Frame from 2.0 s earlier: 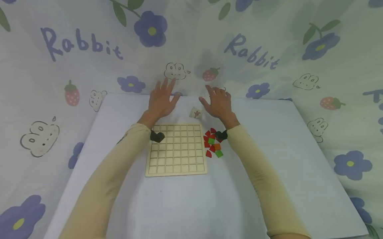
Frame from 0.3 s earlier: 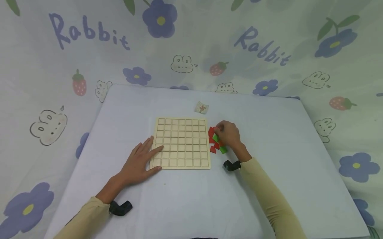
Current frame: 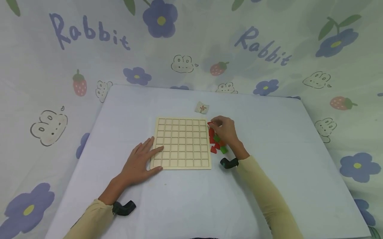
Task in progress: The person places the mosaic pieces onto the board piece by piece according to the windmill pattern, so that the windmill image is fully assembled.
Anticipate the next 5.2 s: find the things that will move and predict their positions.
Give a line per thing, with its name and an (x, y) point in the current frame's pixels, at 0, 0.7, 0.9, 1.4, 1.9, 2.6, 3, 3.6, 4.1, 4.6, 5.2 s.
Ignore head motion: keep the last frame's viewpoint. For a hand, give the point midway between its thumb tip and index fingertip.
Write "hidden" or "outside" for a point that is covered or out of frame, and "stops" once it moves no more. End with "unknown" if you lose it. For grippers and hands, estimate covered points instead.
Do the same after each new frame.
red quarter-circle mosaic piece: (210, 124) (183, 128) stops
red quarter-circle mosaic piece: (211, 131) (211, 131) (211, 131) (211, 131) (212, 130) (212, 129) (211, 127) (202, 125) (192, 127) (184, 133) (182, 133)
right hand: (207, 124) (178, 126) (178, 127) (182, 127) (201, 128) (208, 131) (206, 129) (196, 126) (187, 129) (179, 133) (178, 134)

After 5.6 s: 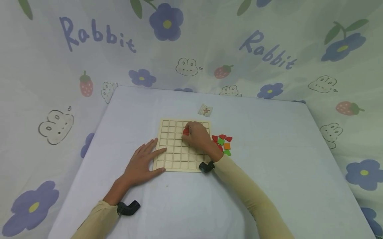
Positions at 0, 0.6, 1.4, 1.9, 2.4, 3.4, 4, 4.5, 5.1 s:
red quarter-circle mosaic piece: (223, 137) (223, 137) (223, 137) (224, 137) (217, 133) (192, 137) stops
right hand: (181, 132) (185, 130) (216, 135) (220, 138) (215, 134) (188, 136) (193, 136) (205, 139) (222, 142)

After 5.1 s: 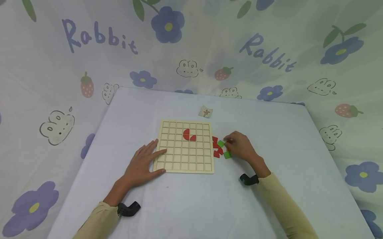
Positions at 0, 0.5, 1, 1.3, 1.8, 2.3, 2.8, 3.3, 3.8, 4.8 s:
red quarter-circle mosaic piece: (229, 141) (230, 142) (221, 138) (209, 136) (199, 138) stops
right hand: (222, 143) (224, 144) (216, 138) (206, 136) (196, 138) (200, 140) (211, 147) (213, 141) (212, 148) (205, 143)

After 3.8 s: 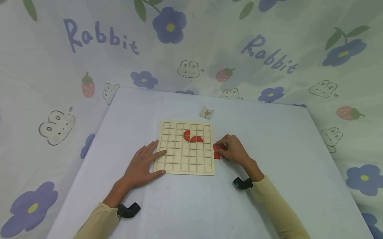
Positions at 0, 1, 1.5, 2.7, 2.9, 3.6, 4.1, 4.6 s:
red quarter-circle mosaic piece: (216, 146) (209, 143) (201, 139) (193, 145) stops
right hand: (213, 149) (206, 144) (196, 139) (190, 147) (190, 147) (212, 150) (214, 159) (212, 150)

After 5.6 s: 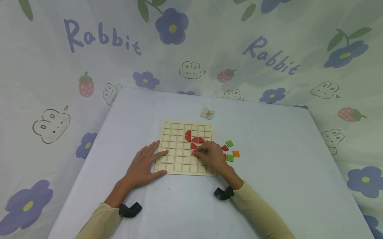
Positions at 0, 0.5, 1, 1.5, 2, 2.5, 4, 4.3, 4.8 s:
red quarter-circle mosaic piece: (225, 148) (225, 148) (225, 148) (225, 147) (226, 148) (225, 147) (198, 140) (196, 140) (194, 137)
right hand: (192, 154) (192, 153) (200, 152) (220, 148) (222, 150) (219, 151) (194, 142) (193, 139) (189, 137)

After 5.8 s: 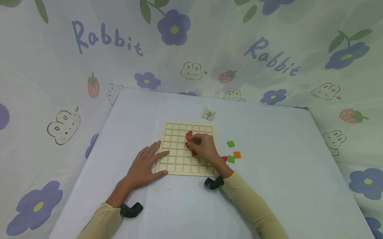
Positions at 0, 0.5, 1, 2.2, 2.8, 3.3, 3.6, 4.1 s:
red quarter-circle mosaic piece: (224, 159) (224, 159) (224, 159) (221, 161) (220, 163) (209, 150) (197, 142) (180, 141)
right hand: (184, 143) (183, 147) (188, 146) (221, 164) (218, 165) (204, 152) (192, 145) (176, 142)

